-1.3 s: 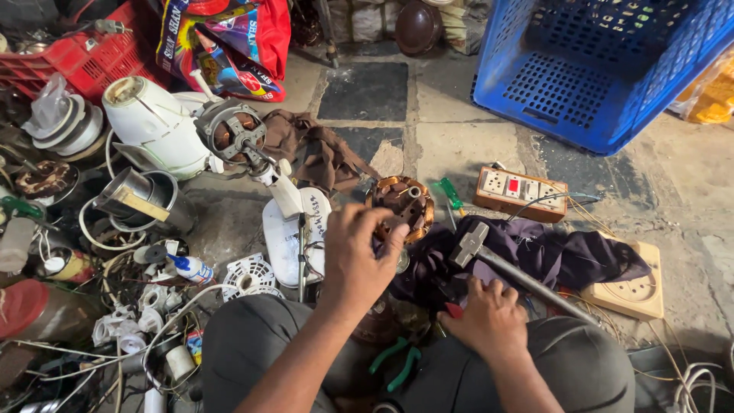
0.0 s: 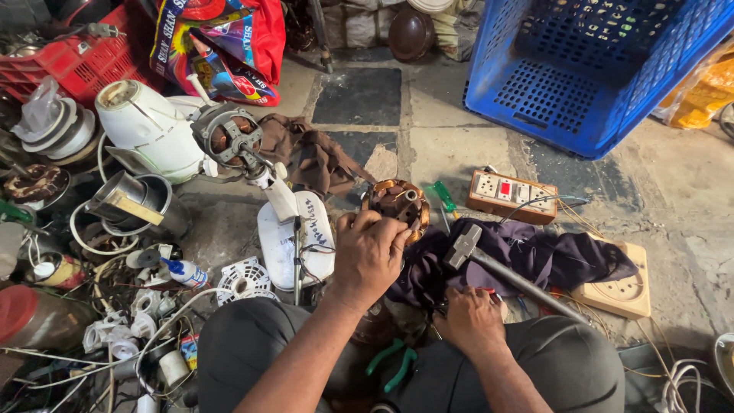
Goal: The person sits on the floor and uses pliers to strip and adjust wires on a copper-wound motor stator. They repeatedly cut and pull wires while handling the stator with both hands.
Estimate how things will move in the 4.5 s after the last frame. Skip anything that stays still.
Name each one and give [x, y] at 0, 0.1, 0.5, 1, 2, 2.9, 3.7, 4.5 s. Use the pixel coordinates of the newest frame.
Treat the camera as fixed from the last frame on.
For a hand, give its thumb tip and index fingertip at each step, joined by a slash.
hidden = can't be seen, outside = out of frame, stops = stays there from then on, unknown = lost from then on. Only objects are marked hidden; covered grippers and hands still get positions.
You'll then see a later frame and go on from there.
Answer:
green-handled long-nose pliers: [403, 348] [403, 348] [403, 348] [403, 348] hidden [481, 292] [548, 293] [475, 296]
red-handled wire cutters: [486, 296] [485, 296] [486, 296] [481, 295] [452, 313] stops
left hand: [409, 230]/[400, 230] [409, 230]/[400, 230] [404, 227]/[400, 226] [410, 233]/[412, 220] [419, 233]/[416, 222] [420, 236]/[418, 223] [423, 235]/[417, 227] [425, 239]/[419, 230]
right hand: [435, 317]/[452, 290] [435, 316]/[452, 290] [435, 316]/[451, 292] [432, 330]/[453, 296] [409, 388]/[422, 332] [488, 323]/[483, 306] [543, 315]/[537, 286] [491, 331]/[484, 308]

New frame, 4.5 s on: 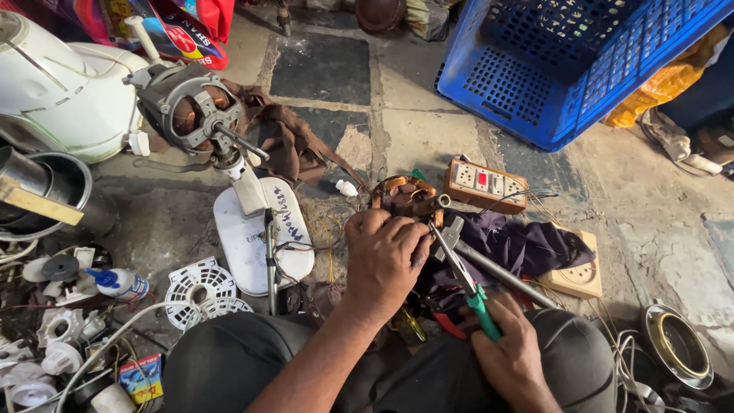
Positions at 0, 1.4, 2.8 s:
green-handled long-nose pliers: [473, 294] [454, 283] [512, 268]
left hand: [428, 239]/[422, 229] [403, 236]/[399, 221] [414, 233]/[404, 214]
right hand: [486, 327]/[479, 305] [473, 322]/[468, 291] [519, 299]/[512, 277]

